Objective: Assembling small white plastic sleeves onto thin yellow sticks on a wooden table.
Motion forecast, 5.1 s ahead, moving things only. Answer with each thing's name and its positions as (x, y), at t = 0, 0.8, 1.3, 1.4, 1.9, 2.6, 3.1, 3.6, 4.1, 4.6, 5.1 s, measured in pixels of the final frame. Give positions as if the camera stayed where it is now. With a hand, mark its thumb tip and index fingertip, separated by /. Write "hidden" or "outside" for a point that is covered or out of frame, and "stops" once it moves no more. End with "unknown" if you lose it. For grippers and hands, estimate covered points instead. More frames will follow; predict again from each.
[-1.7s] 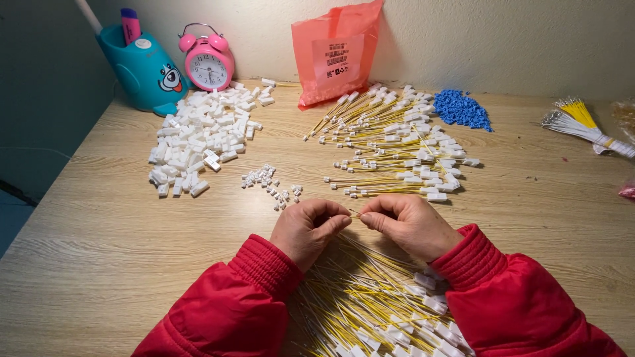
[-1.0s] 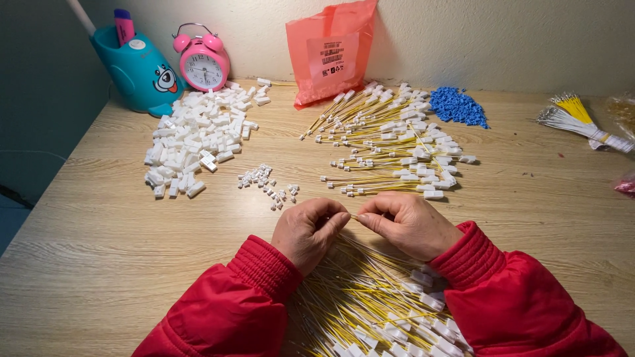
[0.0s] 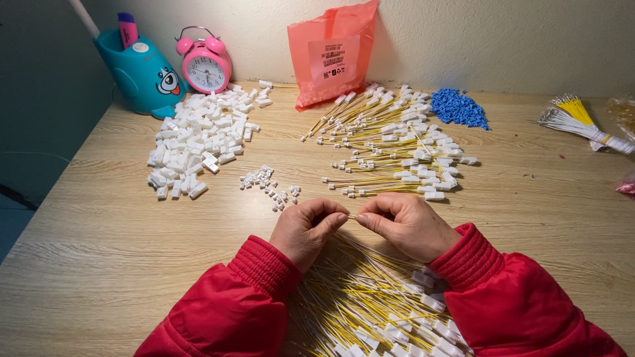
yellow wire pair with white plug: (355, 217) (356, 216) (356, 218) (355, 217) (359, 215) (359, 217) (358, 219) (359, 216) (355, 217) (355, 213) (377, 204)
left hand: (346, 212)/(347, 209) (286, 181)/(288, 174) (296, 187)/(293, 187) (294, 186)/(292, 189) (338, 210)/(336, 198) (347, 219)/(345, 210) (350, 222)/(348, 212) (350, 217)/(348, 206) (347, 217)/(344, 206) (349, 214)/(345, 200) (338, 202)/(335, 192)
right hand: (359, 217)/(356, 221) (363, 217)/(360, 218) (364, 221)/(361, 220) (363, 219)/(360, 220) (364, 217)/(360, 220) (363, 221)/(361, 222) (363, 222)/(364, 223) (363, 218)/(366, 220) (359, 220)/(362, 223) (360, 216)/(358, 219) (408, 229)/(404, 228)

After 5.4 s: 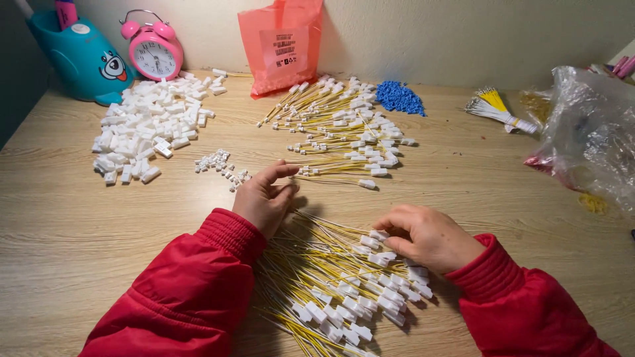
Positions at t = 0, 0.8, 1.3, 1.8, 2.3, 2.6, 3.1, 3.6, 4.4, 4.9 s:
yellow wire pair with white plug: (336, 180) (334, 180) (337, 168) (325, 165) stops
yellow wire pair with white plug: hidden (342, 222) (348, 180) (325, 201) (329, 190) (313, 195) (317, 186) (314, 194) stops
small white plastic sleeve: hidden (291, 176) (295, 170) (285, 162) stops
left hand: (299, 191)/(301, 169) (335, 248)/(334, 239) (330, 241)/(325, 238) (332, 203)/(331, 200) (296, 196)/(297, 196) (303, 198)/(302, 199) (296, 189)/(300, 188) (302, 195)/(303, 191) stops
right hand: (383, 242)/(376, 233) (373, 221)/(375, 218) (374, 172)/(377, 174) (354, 201)/(349, 198) (375, 181)/(368, 181) (316, 194)/(307, 192) (321, 188)/(317, 191) (318, 195)/(313, 198) (313, 192)/(309, 193) (317, 191)/(314, 196)

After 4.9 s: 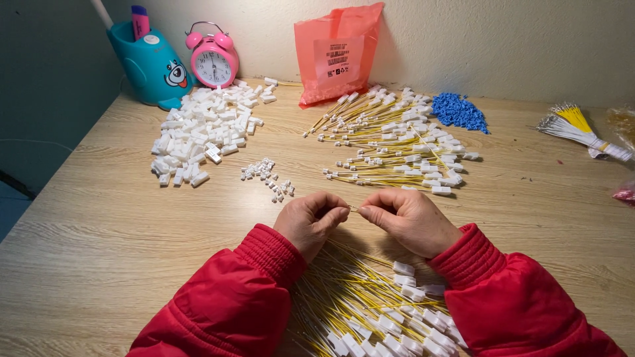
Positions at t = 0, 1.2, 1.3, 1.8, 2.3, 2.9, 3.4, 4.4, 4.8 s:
small white plastic sleeve: hidden hidden hidden (289, 184) (339, 205) (349, 212) (348, 211) (349, 212) (352, 215)
left hand: (345, 211)/(346, 210) (275, 201)/(275, 192) (274, 202)/(273, 193) (288, 192)/(285, 187) (337, 207)/(341, 198) (344, 216)/(346, 206) (343, 212)/(342, 204) (348, 213)/(346, 200) (350, 214)/(348, 200)
right hand: (362, 211)/(358, 216) (368, 215)/(363, 218) (367, 215)/(364, 219) (367, 214)/(364, 217) (364, 215)/(359, 218) (362, 217)/(362, 221) stops

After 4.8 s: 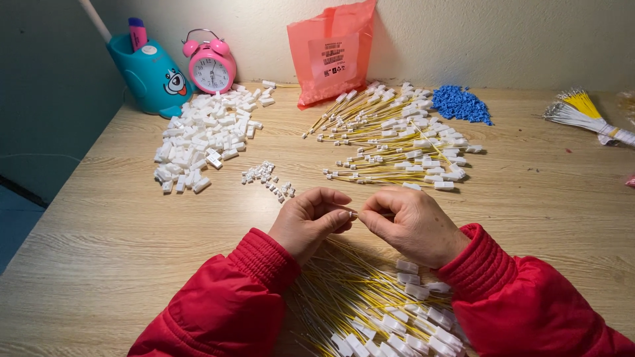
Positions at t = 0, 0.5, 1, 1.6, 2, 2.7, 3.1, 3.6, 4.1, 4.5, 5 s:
yellow wire pair with white plug: (358, 214) (359, 210) (373, 218) (359, 214) stops
yellow wire pair with white plug: hidden hidden (366, 255) (381, 253) (376, 223) (377, 220) (355, 221) (361, 210) (360, 219) stops
small white plastic sleeve: (352, 214) (350, 206) (342, 202) (331, 197) stops
left hand: (350, 214)/(348, 200) (348, 207)/(345, 194) (335, 206)/(340, 192) (370, 256)/(364, 241) (372, 230)/(366, 206) (342, 218)/(345, 216) (346, 218)/(348, 217) (344, 210)/(345, 203) (350, 216)/(349, 212) stops
right hand: (361, 216)/(365, 222) (362, 208)/(358, 208) (395, 268)/(407, 264) (394, 258)/(406, 256) (410, 232)/(407, 233) (415, 215)/(408, 211) (353, 223)/(350, 224) (371, 212)/(366, 216) (367, 222)/(362, 227) (362, 219)/(356, 218) (362, 215)/(360, 218)

